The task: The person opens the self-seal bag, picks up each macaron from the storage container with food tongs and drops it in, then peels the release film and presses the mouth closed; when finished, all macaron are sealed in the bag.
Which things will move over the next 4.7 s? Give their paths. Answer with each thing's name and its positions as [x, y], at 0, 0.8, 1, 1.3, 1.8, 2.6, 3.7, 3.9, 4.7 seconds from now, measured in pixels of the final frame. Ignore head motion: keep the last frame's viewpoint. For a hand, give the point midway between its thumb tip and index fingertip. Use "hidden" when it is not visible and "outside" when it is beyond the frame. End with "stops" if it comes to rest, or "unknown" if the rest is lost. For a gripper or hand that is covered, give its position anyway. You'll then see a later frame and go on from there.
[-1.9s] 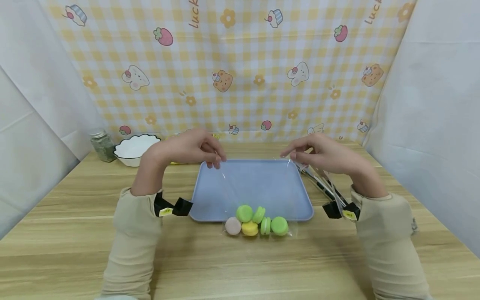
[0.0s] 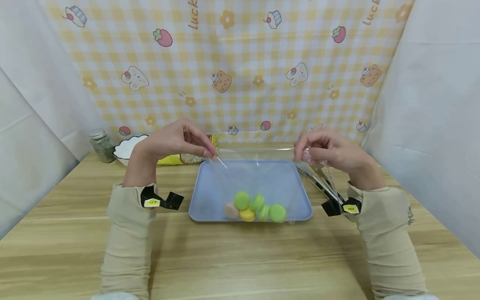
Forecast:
left hand: [208, 154] [209, 154] [210, 155] [212, 155] [211, 155] [212, 155] [214, 158] [214, 154] [221, 158]
right hand: [301, 156] [291, 161] [287, 163] [280, 165] [285, 156] [276, 156] [269, 164] [275, 161] [280, 161]

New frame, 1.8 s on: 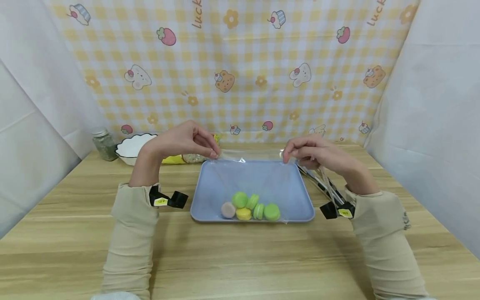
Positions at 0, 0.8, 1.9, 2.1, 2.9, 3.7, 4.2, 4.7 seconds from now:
left hand: [214, 155] [215, 154] [217, 158] [217, 154] [224, 158] [233, 164] [238, 167] [232, 165]
right hand: [288, 157] [280, 157] [272, 164] [278, 161] [284, 162] [249, 161] [240, 170] [259, 166]

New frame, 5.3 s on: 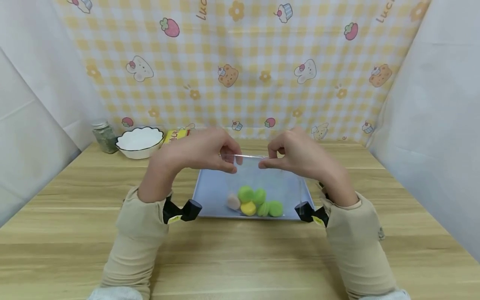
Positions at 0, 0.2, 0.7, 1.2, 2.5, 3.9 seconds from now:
clear self-seal bag of macarons: [255, 186] [255, 186] [250, 184] [248, 184] [229, 189] hidden
left hand: [234, 169] [231, 169] [221, 165] [223, 166] [191, 172] unknown
right hand: [266, 167] [268, 167] [281, 167] [276, 167] [264, 172] unknown

